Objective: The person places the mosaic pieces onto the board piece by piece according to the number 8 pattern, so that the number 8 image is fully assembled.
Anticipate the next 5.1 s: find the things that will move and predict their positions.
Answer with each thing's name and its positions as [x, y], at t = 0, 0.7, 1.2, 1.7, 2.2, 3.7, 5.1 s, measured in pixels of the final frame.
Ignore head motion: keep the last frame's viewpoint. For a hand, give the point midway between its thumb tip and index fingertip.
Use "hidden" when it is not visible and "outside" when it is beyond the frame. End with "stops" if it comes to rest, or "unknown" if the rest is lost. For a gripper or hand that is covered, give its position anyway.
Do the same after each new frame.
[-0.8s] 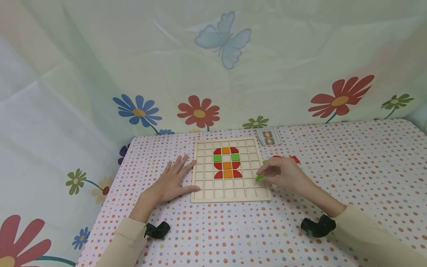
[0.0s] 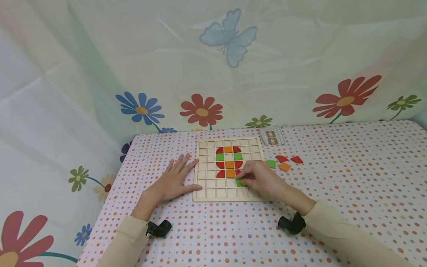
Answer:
green square tile: [271, 164] [271, 164] [271, 164] [271, 164] [271, 164] [221, 180] [220, 183]
right hand: [247, 182] [248, 182] [268, 166] [276, 165] [278, 166] [228, 180] [229, 185]

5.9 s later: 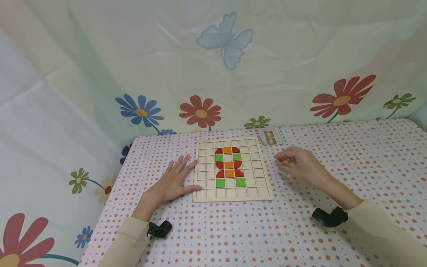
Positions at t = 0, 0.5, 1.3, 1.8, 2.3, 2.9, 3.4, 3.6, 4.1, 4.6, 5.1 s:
orange square tile: [285, 165] [285, 166] [279, 171] [239, 186] [231, 192] stops
right hand: [285, 164] [292, 168] [285, 173] [245, 186] [237, 192] [238, 190] [245, 190] [263, 177] [303, 159] [304, 159] [294, 159]

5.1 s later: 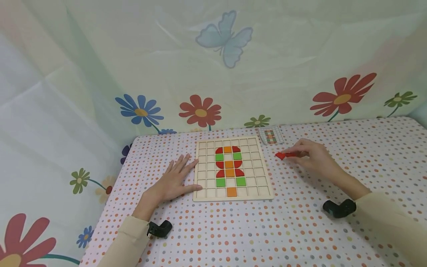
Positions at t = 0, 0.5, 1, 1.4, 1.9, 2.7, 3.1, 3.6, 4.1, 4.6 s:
red quarter-circle tile: [290, 154] [230, 180] [222, 192] stops
right hand: [294, 158] [236, 183] [226, 192] [228, 191] [228, 192] [227, 195] [230, 194] [267, 160] [289, 157] [291, 158]

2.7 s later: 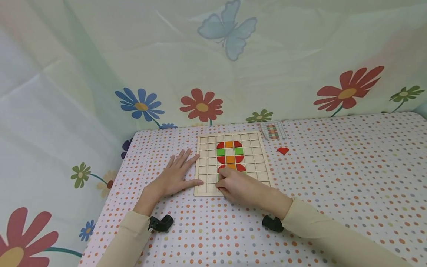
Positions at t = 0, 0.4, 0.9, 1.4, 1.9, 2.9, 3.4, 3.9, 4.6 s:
red quarter-circle tile: [283, 151] [283, 151] [283, 150] [283, 150] [285, 150] [259, 167] [245, 184] stops
right hand: [228, 191] [231, 189] [269, 156] [291, 153] [293, 154] [263, 171] [251, 183] [251, 185] unknown

